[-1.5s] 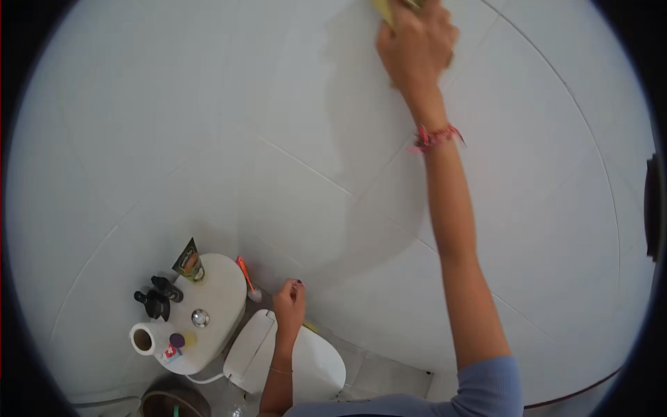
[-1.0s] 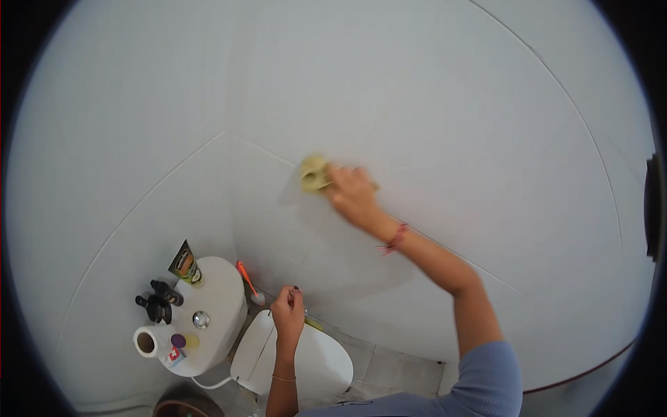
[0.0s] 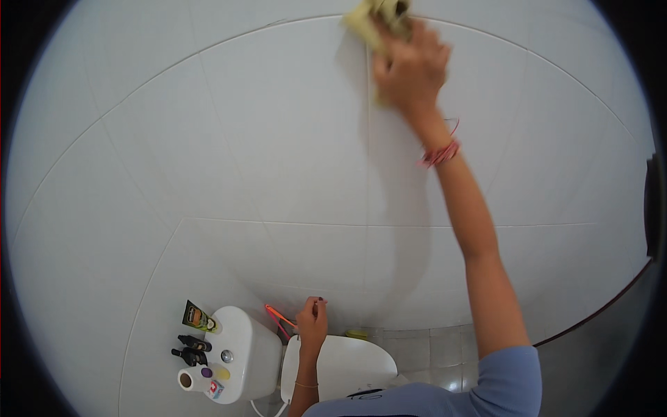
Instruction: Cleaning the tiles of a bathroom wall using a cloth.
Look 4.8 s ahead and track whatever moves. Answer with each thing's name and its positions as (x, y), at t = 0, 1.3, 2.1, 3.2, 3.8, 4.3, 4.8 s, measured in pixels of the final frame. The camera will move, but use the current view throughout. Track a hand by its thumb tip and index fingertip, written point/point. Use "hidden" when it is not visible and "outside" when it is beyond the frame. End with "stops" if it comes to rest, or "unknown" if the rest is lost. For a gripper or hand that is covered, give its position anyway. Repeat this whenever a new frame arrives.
yellow cleaning cloth: (380, 23) (393, 161) (337, 196) (238, 258) (356, 302) (256, 269) (361, 290)
left hand: (319, 299)/(322, 301) (336, 354)/(337, 353) (310, 374)/(313, 373) (286, 371)/(286, 370) (291, 371)/(291, 372) (296, 370)/(297, 370) (325, 357)/(326, 357)
right hand: (389, 51)/(378, 29) (389, 184)/(386, 164) (347, 210)/(332, 194) (246, 266)/(243, 263) (359, 305)/(357, 303) (267, 276)/(266, 274) (376, 290)/(369, 286)

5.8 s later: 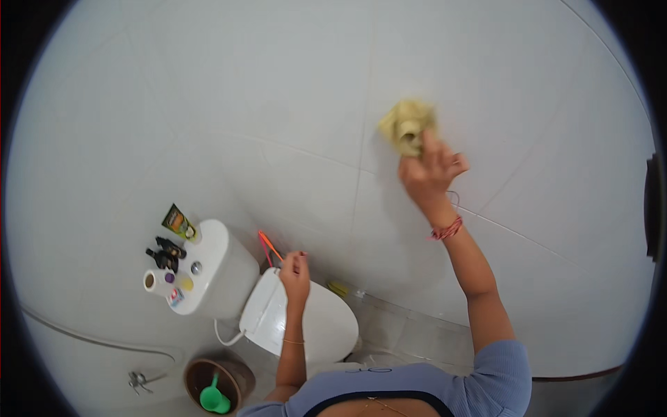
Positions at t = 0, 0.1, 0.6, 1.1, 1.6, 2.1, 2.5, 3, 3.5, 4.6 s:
yellow cleaning cloth: (409, 127) (369, 197) (552, 157) (516, 117) (396, 131) (354, 52) (455, 74) (363, 231) (490, 109) (443, 94)
left hand: (300, 255)/(303, 255) (324, 253)/(326, 253) (369, 206)/(347, 176) (362, 191)/(339, 170) (352, 192)/(334, 182) (343, 204)/(345, 184) (330, 265)/(338, 252) (334, 280)/(344, 272) (316, 281)/(324, 274) (300, 285)/(307, 280)
right hand: (414, 155)/(414, 160) (386, 210)/(387, 210) (523, 163)/(546, 152) (493, 141)/(515, 118) (415, 144)/(418, 142) (364, 84)/(370, 88) (456, 109)/(466, 106) (372, 237)/(374, 235) (467, 121)/(484, 94) (422, 111)/(436, 81)

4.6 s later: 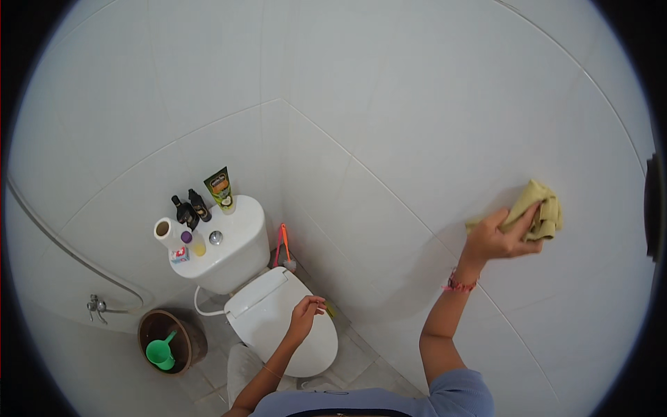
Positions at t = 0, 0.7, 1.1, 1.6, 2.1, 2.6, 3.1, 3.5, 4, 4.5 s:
yellow cleaning cloth: (534, 211) (561, 171) (372, 24) (485, 101) (477, 101) (330, 185) (486, 121) (376, 204) (581, 185) (444, 268)
left hand: (315, 302)/(323, 300) (285, 255)/(293, 256) (279, 240)/(290, 240) (253, 232)/(264, 231) (258, 231)/(269, 232) (243, 238)/(253, 237) (240, 234)/(247, 232) (275, 259)/(284, 253) (264, 264)/(273, 260) (286, 320)/(293, 314)
right hand: (510, 214)/(535, 198) (540, 164)/(573, 162) (365, 46)/(369, 38) (465, 118)/(471, 104) (455, 114)/(479, 98) (334, 196)/(336, 195) (461, 137)/(473, 123) (383, 220)/(386, 211) (557, 197)/(575, 172) (441, 279)/(447, 273)

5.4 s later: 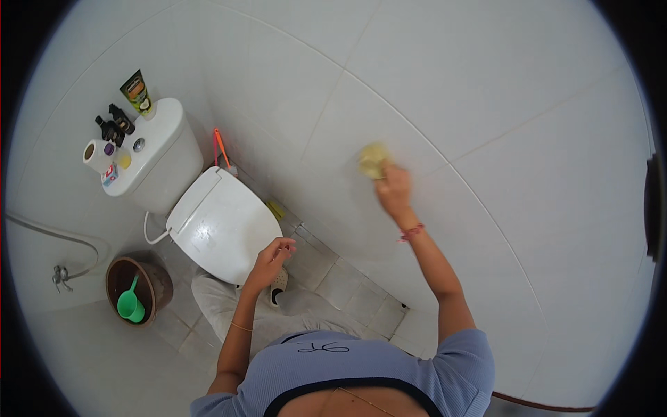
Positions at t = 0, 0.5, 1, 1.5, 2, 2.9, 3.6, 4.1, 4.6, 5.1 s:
yellow cleaning cloth: (375, 162) (337, 190) (329, 95) (325, 197) (312, 189) (291, 181) (407, 104) (357, 191) (426, 141) (509, 155)
left hand: (286, 250)/(293, 244) (272, 244)/(278, 238) (249, 241)/(253, 234) (251, 251)/(255, 244) (246, 252)/(249, 245) (241, 255)/(244, 248) (259, 225)/(265, 218) (264, 220)/(271, 216) (262, 216)/(270, 213) (269, 238)/(276, 235)
right hand: (381, 178)/(383, 174) (345, 198)/(346, 195) (324, 114)/(323, 112) (318, 203)/(316, 198) (321, 198)/(318, 191) (295, 190)/(292, 186) (392, 122)/(394, 105) (364, 200)/(357, 191) (431, 162)/(433, 146) (488, 163)/(506, 152)

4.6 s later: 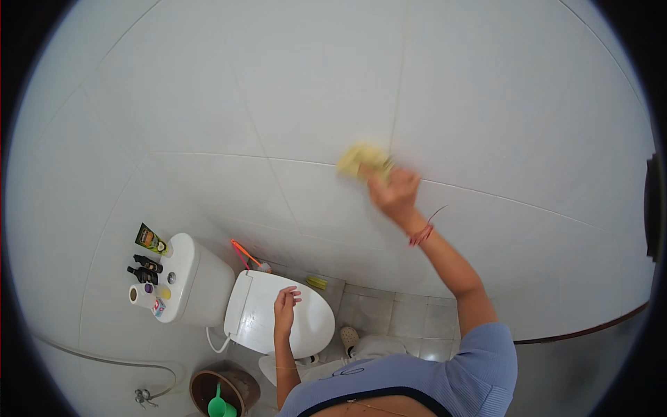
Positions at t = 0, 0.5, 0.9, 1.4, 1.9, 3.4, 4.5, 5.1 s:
yellow cleaning cloth: (366, 164) (431, 122) (449, 105) (390, 154) (432, 108) (300, 85) (397, 119) (426, 62)
left hand: (290, 292)/(296, 288) (303, 307)/(309, 302) (337, 327)/(343, 322) (338, 293)/(342, 287) (316, 196)/(295, 186) (309, 170)/(283, 166) (294, 172)/(273, 167) (296, 170)/(270, 168)
right hand: (383, 177)/(371, 164) (422, 143)/(423, 123) (426, 122)/(444, 100) (403, 162)/(400, 150) (436, 135)/(449, 103) (307, 103)/(286, 95) (394, 133)/(385, 122) (427, 88)/(436, 73)

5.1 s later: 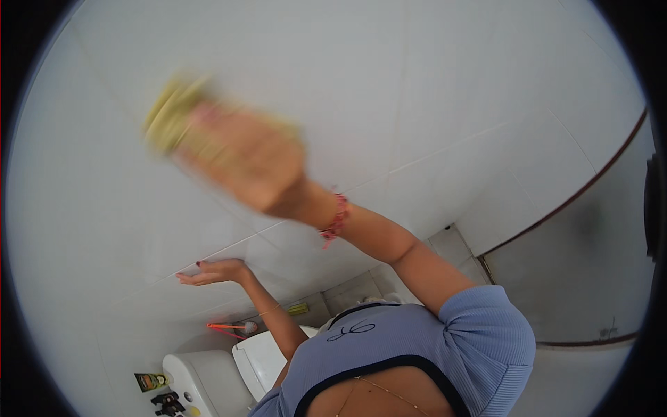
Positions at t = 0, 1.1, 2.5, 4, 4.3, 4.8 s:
yellow cleaning cloth: (198, 120) (244, 227) (408, 168) (373, 188) (316, 264) (328, 187)
right hand: (221, 144)/(214, 125) (247, 243)/(235, 244) (408, 181)/(414, 168) (360, 207)/(375, 192) (325, 269)/(312, 271) (334, 200)/(333, 194)

